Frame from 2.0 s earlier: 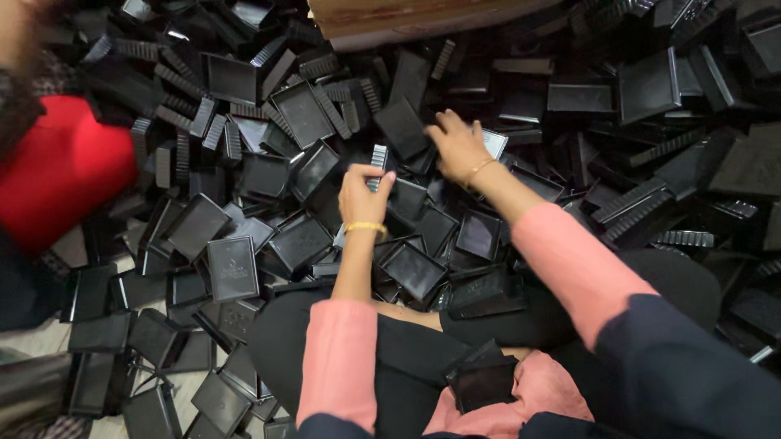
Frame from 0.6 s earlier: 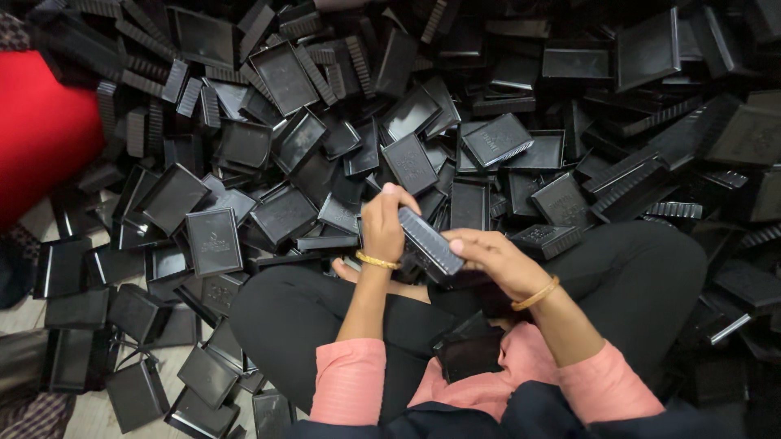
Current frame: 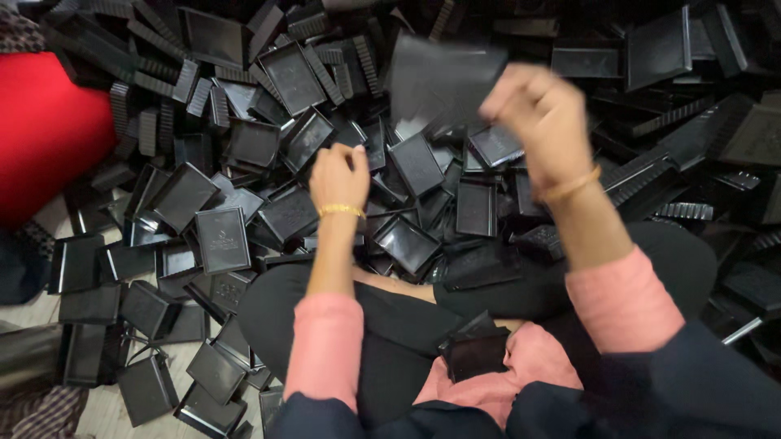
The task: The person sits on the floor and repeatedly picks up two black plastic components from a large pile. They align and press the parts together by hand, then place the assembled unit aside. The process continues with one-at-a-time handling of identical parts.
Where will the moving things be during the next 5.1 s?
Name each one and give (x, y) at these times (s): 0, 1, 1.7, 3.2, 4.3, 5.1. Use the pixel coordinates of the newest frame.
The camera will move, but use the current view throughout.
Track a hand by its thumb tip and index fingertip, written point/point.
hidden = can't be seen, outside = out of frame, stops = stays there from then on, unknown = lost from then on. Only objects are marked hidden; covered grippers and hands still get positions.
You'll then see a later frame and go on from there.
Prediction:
black plastic tray: hidden (330, 189) (392, 207) hidden hidden hidden
black ribbed plastic lid: hidden (417, 164) (403, 201) hidden hidden hidden
black plastic tray: hidden hidden (403, 160) (403, 159) (424, 202) outside
black ribbed plastic lid: hidden hidden hidden hidden (435, 199) outside
left hand: (360, 147)/(355, 159) (291, 195)/(301, 150) (359, 170)/(388, 158) (398, 189)/(408, 168) (402, 169)/(432, 155) (441, 123)/(439, 131)
right hand: (490, 100)/(493, 84) (415, 180)/(416, 150) (419, 246)/(422, 205) (481, 82)/(475, 48) (434, 233)/(448, 185) (557, 32)/(542, 28)

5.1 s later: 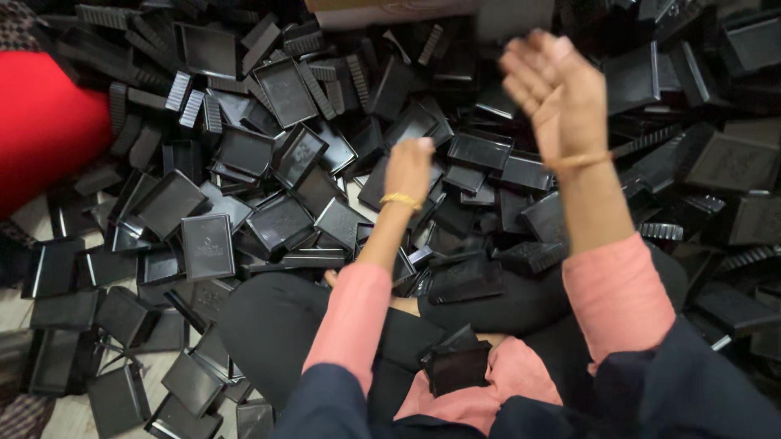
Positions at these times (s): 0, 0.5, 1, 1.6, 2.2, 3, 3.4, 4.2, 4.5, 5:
black plastic tray: hidden (431, 158) (419, 225) (416, 216) (437, 224) hidden hidden hidden hidden hidden
black ribbed plastic lid: hidden (465, 171) (442, 213) (426, 212) (441, 217) hidden hidden hidden hidden hidden
black plastic tray: hidden hidden hidden hidden hidden hidden hidden (364, 193) (407, 223) (424, 236)
black ribbed plastic lid: hidden hidden hidden hidden hidden hidden hidden (468, 181) (434, 224) (430, 234)
left hand: (430, 140)/(429, 148) (435, 164)/(425, 138) (392, 180)/(420, 167) (383, 181)/(413, 167) (418, 180)/(397, 205) (428, 147)/(436, 117) (440, 141)/(463, 99) (346, 182)/(347, 148) (380, 197)/(406, 182) (404, 204)/(428, 189)
right hand: (538, 60)/(524, 55) (474, 189)/(483, 173) (434, 242)/(454, 203) (425, 250)/(438, 209) (449, 237)/(451, 219) (443, 220)/(437, 196) (481, 201)/(447, 154) (476, 208)/(474, 157) (435, 255)/(442, 217) (432, 256)/(430, 231)

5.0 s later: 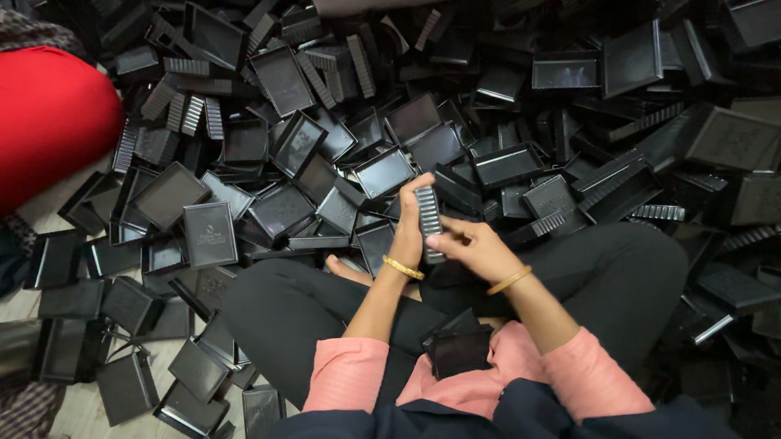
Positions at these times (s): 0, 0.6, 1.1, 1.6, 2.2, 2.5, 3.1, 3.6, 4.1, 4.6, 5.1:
black plastic tray: hidden hidden (396, 181) (390, 191) (412, 215) (427, 221) (428, 224) hidden hidden hidden hidden
black ribbed plastic lid: hidden hidden hidden (504, 197) (435, 218) (435, 218) (431, 216) hidden hidden hidden hidden
black plastic tray: hidden hidden hidden hidden hidden hidden hidden (411, 181) (455, 218) (414, 211) (409, 206)
black ribbed plastic lid: hidden hidden hidden hidden hidden hidden hidden (491, 137) (502, 161) (425, 208) (425, 202)
left hand: (404, 192)/(428, 177) (392, 177)/(385, 193) (374, 182)/(375, 180) (392, 179)/(373, 151) (383, 175)/(417, 163) (403, 187)/(432, 173) (388, 179)/(388, 199) (414, 209)/(417, 204) (431, 209)/(438, 195) (388, 180)/(409, 163) (377, 177)/(399, 157)
right hand: (433, 244)/(431, 219) (447, 208)/(464, 217) (426, 199)/(421, 163) (508, 208)/(530, 199) (437, 245)/(452, 200) (434, 244)/(442, 202) (448, 234)/(464, 232) (486, 164)/(440, 145) (514, 179)/(506, 176) (429, 242)/(437, 201) (430, 240)/(441, 197)

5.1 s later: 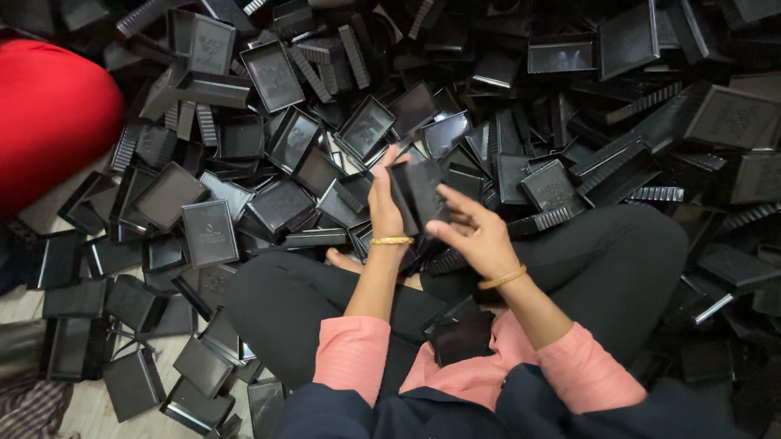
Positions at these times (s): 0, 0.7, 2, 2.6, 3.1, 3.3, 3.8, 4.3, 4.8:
black plastic tray: (408, 198) (423, 203) hidden hidden hidden hidden hidden hidden hidden
black plastic tray: hidden hidden (415, 218) (425, 223) (421, 227) (442, 243) (423, 224) hidden hidden
black ribbed plastic lid: hidden hidden (431, 215) (434, 221) (429, 225) (448, 235) (425, 215) hidden hidden
left hand: (375, 169)/(396, 149) (393, 154)/(381, 180) (405, 184)/(423, 177) (403, 185)/(431, 179) (394, 191)/(426, 181) (412, 190)/(430, 203) (378, 175)/(384, 189) (248, 141)/(215, 141) (336, 139)/(307, 125)
right hand: (430, 230)/(440, 187) (435, 221)/(441, 197) (427, 248)/(435, 221) (432, 227)/(447, 193) (432, 234)/(437, 197) (450, 224)/(434, 222) (442, 218)/(446, 202) (341, 178)/(351, 157) (351, 194)/(347, 175)

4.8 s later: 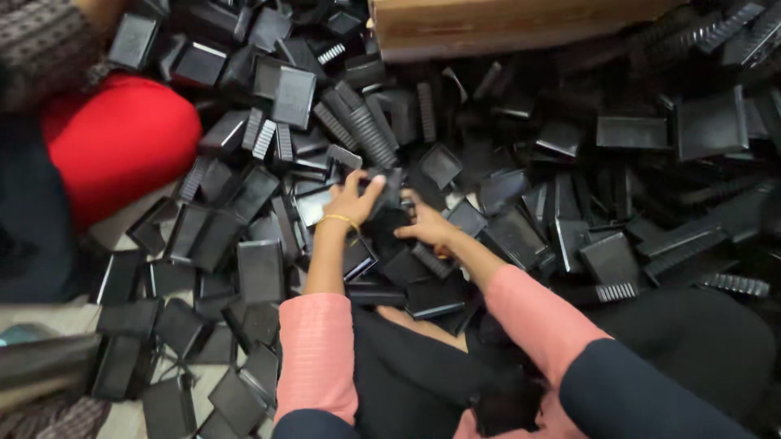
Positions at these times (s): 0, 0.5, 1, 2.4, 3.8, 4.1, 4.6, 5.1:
black ribbed plastic lid: hidden hidden (566, 331) (476, 308) (443, 281) (437, 304) (456, 323) (468, 295)
black plastic tray: hidden hidden hidden hidden (496, 243) (496, 275) (480, 289) (463, 309)
left hand: (383, 181)/(356, 163) (472, 240)/(477, 217) (409, 278)/(417, 255) (442, 282)/(469, 262) (411, 274)/(404, 235) (418, 274)/(435, 240) (457, 313)/(461, 245) (425, 252)/(422, 268)
right hand: (391, 234)/(389, 214) (552, 290)/(535, 252) (567, 382)/(524, 323) (470, 344)/(488, 287) (498, 307)/(498, 282) (505, 276)/(503, 254) (477, 301)/(482, 272) (472, 335)/(477, 299)

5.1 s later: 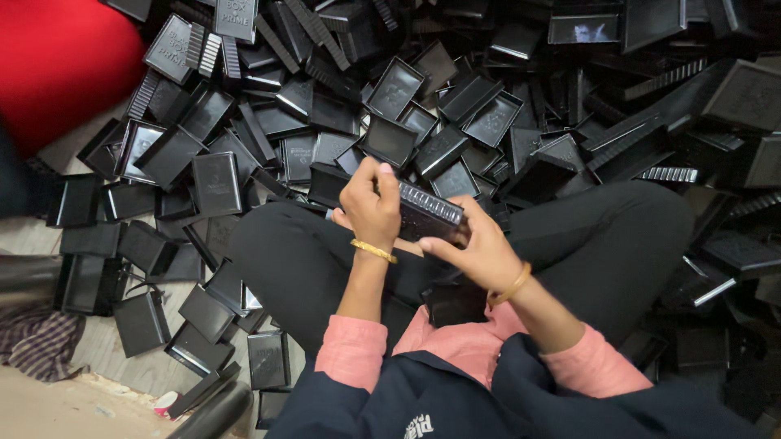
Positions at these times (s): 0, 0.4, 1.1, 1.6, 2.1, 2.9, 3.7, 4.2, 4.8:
black ribbed plastic lid: (428, 205) (430, 115) hidden hidden hidden hidden hidden hidden hidden
black plastic tray: (423, 218) (431, 123) hidden hidden hidden hidden hidden hidden hidden
black plastic tray: hidden hidden (396, 150) (416, 199) (418, 203) (432, 214) hidden hidden hidden
black ribbed plastic lid: hidden hidden (475, 184) (430, 193) (426, 198) (435, 205) hidden hidden hidden
black plastic tray: hidden hidden hidden hidden hidden hidden (443, 191) (406, 204) (404, 203)
black ribbed plastic lid: hidden hidden hidden hidden hidden hidden (509, 142) (419, 194) (410, 197)
left hand: (386, 164)/(384, 182) (374, 143)/(380, 136) (387, 150)/(375, 123) (397, 165)/(419, 156) (391, 170)/(419, 155) (392, 164)/(397, 183) (424, 178)/(422, 172) (386, 177)/(388, 164) (375, 175)/(381, 166)
right hand: (431, 239)/(437, 209) (455, 130)/(473, 111) (486, 170)/(490, 159) (427, 219)/(435, 177) (428, 220)/(437, 175) (443, 223)/(447, 200) (523, 179)/(528, 147) (501, 135)/(479, 82) (464, 144)/(425, 88)

